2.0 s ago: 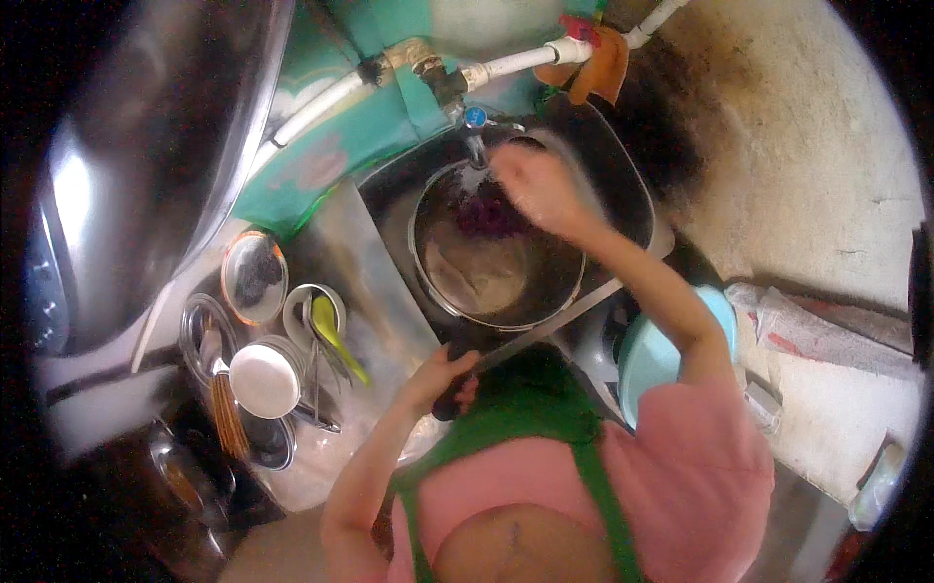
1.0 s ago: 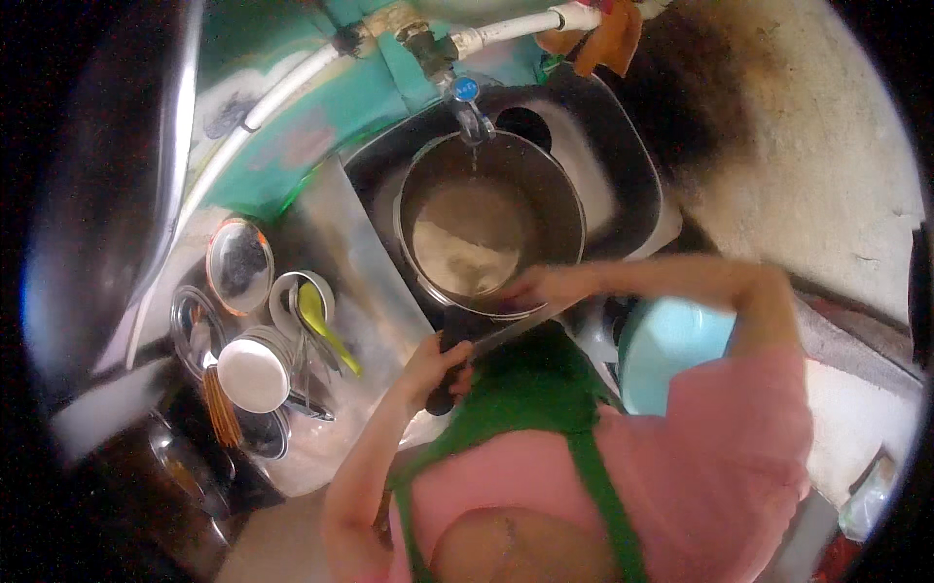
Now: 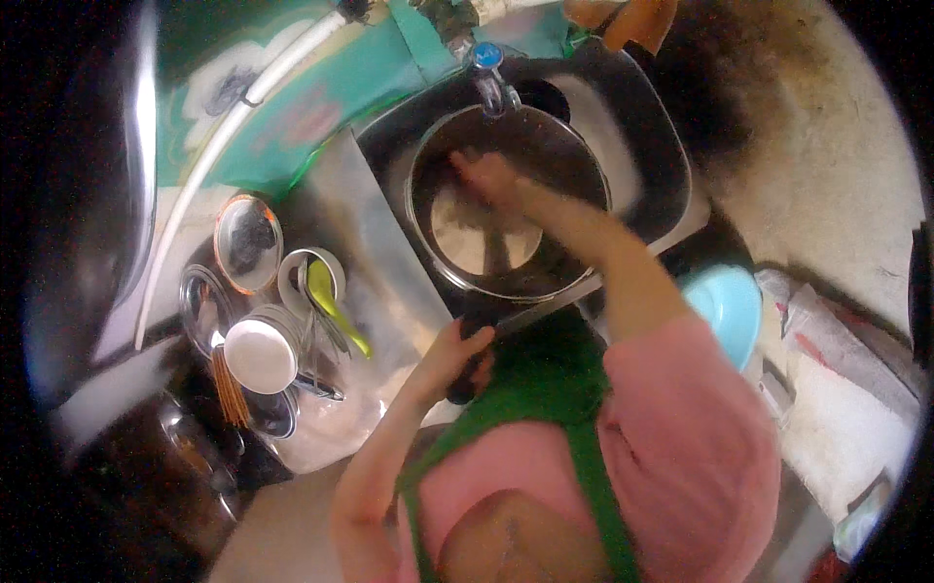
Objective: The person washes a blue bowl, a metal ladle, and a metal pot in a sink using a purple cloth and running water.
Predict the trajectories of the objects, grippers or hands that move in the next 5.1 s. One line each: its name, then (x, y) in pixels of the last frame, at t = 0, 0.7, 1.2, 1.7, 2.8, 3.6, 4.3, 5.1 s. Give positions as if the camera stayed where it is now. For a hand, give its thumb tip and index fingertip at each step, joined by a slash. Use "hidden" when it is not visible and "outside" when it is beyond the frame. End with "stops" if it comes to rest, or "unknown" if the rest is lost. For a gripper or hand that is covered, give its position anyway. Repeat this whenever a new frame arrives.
metal pot with black handle: (506, 204) (501, 210) (494, 214) (502, 201) (527, 186) (526, 222) (586, 233) (584, 161)
purple cloth: (464, 160) (512, 188) (508, 187) (495, 265) (448, 222) (531, 116) (529, 311) (647, 167)
left hand: (491, 334)/(483, 340) (491, 335)/(485, 337) (491, 337)/(483, 340) (490, 327)/(484, 332) (518, 322)/(509, 329) (523, 353)/(513, 360) (572, 352)/(560, 363) (593, 280)/(587, 304)
right hand: (466, 187)/(459, 172) (506, 207)/(499, 197) (508, 209)/(510, 208) (498, 251)/(489, 237) (439, 232)/(437, 217) (543, 112)/(552, 104) (538, 313)/(540, 278) (638, 138)/(624, 139)

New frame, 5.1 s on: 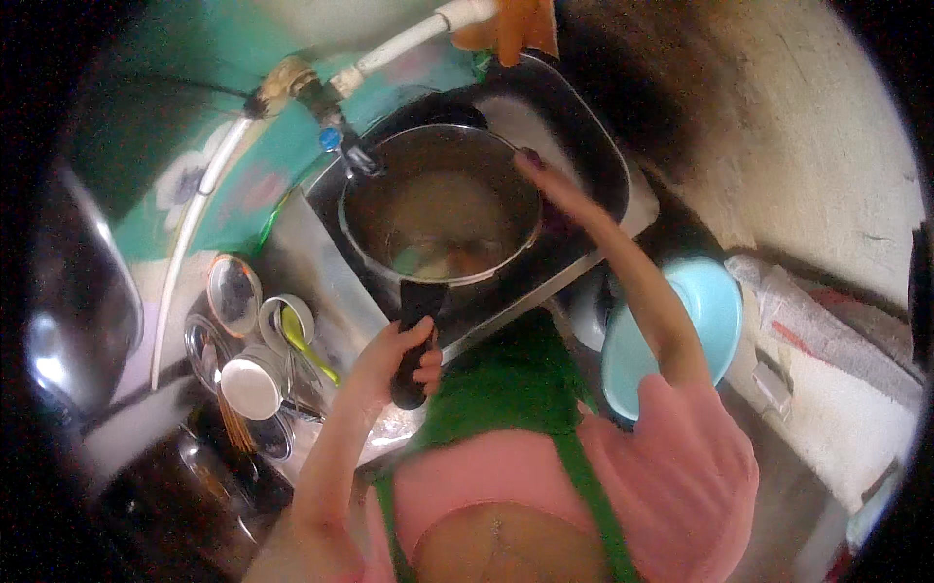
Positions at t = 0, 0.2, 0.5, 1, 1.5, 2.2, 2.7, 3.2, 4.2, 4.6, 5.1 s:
metal pot with black handle: (441, 207) (442, 216) (382, 295) (370, 314) (365, 333) (362, 319) (349, 345) (345, 332) (365, 263) (351, 280) (367, 254)
purple cloth: (543, 187) (546, 197) (499, 241) hidden hidden (488, 283) (338, 304) (353, 314) (391, 318) (394, 204) (414, 222)
chrome faucet handle with blue cap: (334, 141) (334, 141) (334, 141) (334, 141) (334, 141) (334, 141) (359, 160) (371, 131) stops
left hand: (428, 322)/(428, 342) (438, 318)/(437, 334) (456, 331)/(468, 344) (346, 257)/(414, 248) (292, 280)/(333, 266) (358, 426)/(368, 428) (368, 421)/(361, 426) (372, 410)/(364, 411) (365, 354)/(360, 359) (362, 372)/(355, 378) (363, 348)/(358, 360)
right hand: (524, 161)/(518, 162) (524, 219)/(522, 209) (504, 264)/(496, 262) (511, 258)/(506, 254) (485, 269)/(485, 264) (466, 294)/(464, 279) (309, 293)/(338, 277) (348, 313)/(354, 299) (388, 318)/(386, 304) (364, 193)/(366, 189) (402, 252)/(395, 241)

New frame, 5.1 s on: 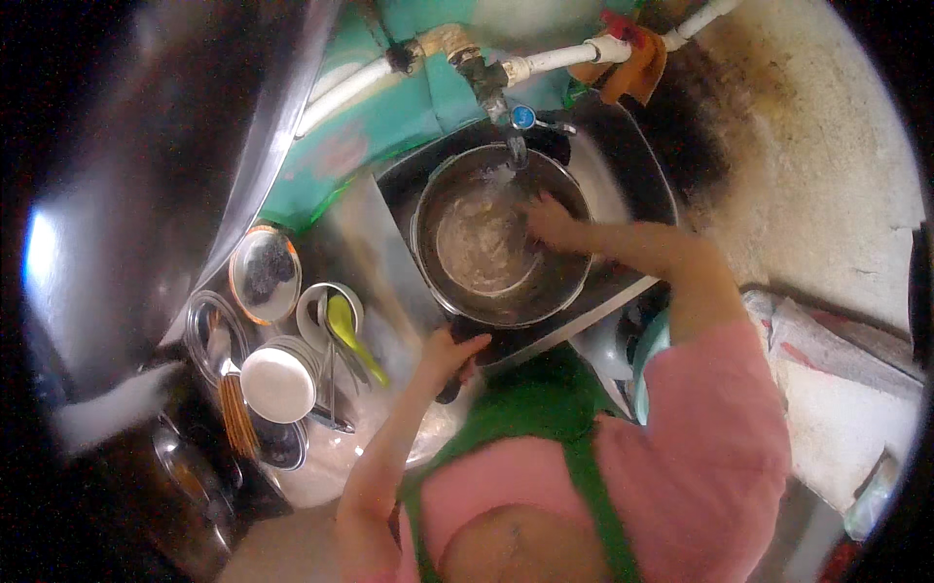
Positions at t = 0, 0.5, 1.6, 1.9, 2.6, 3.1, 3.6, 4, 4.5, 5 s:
metal pot with black handle: (502, 236) (518, 219) (514, 246) (507, 254) (509, 254) (508, 239) (515, 266) (511, 254) (512, 256) (533, 252)
purple cloth: (531, 216) (521, 202) (464, 226) (453, 237) (571, 256) (555, 227) (446, 208) (488, 215) (501, 334) (474, 197)
left hand: (483, 337)/(473, 351) (503, 318)/(491, 327) (497, 350)/(482, 359) (495, 353)/(481, 357) (493, 351)/(481, 362) (492, 335)/(481, 343) (494, 369)/(480, 377) (498, 356)/(484, 369) (493, 359)/(482, 362) (519, 361)/(503, 351)
right hand: (515, 244)/(504, 232) (514, 208)/(505, 206) (461, 251)/(460, 219) (448, 253)/(454, 223) (567, 284)/(557, 279) (518, 252)/(515, 240) (467, 171)/(466, 172) (463, 203)/(480, 190) (507, 348)/(490, 338) (484, 190)/(481, 181)

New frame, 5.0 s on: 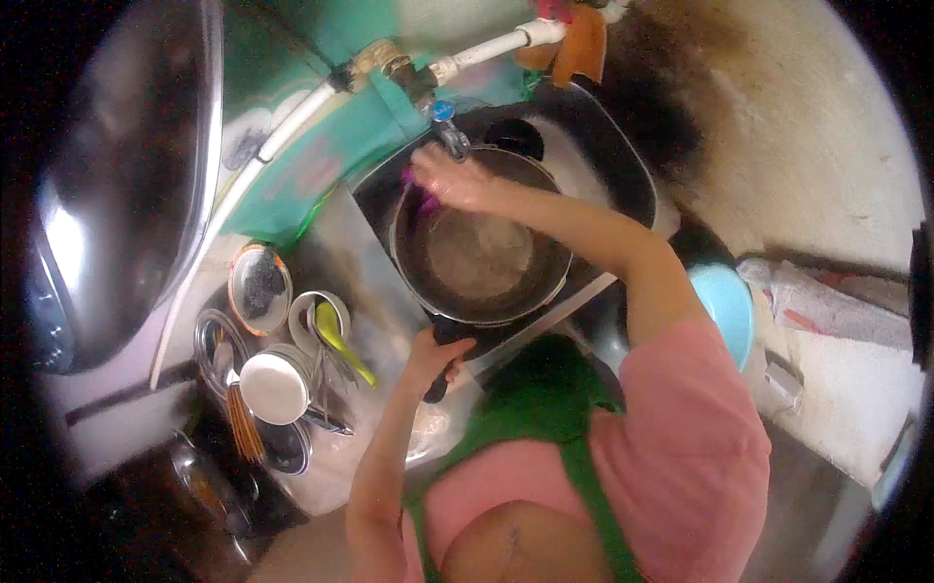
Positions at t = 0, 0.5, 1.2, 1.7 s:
metal pot with black handle: (482, 238) (486, 269) (496, 240) (496, 231)
purple cloth: (422, 192) (552, 278) (519, 310) (521, 254)
left hand: (474, 345)/(460, 336) (475, 372)/(464, 373) (494, 360)/(487, 353) (440, 294)/(481, 323)
right hand: (429, 185)/(427, 177) (571, 257)/(583, 264) (535, 323)/(548, 316) (541, 266)/(536, 252)

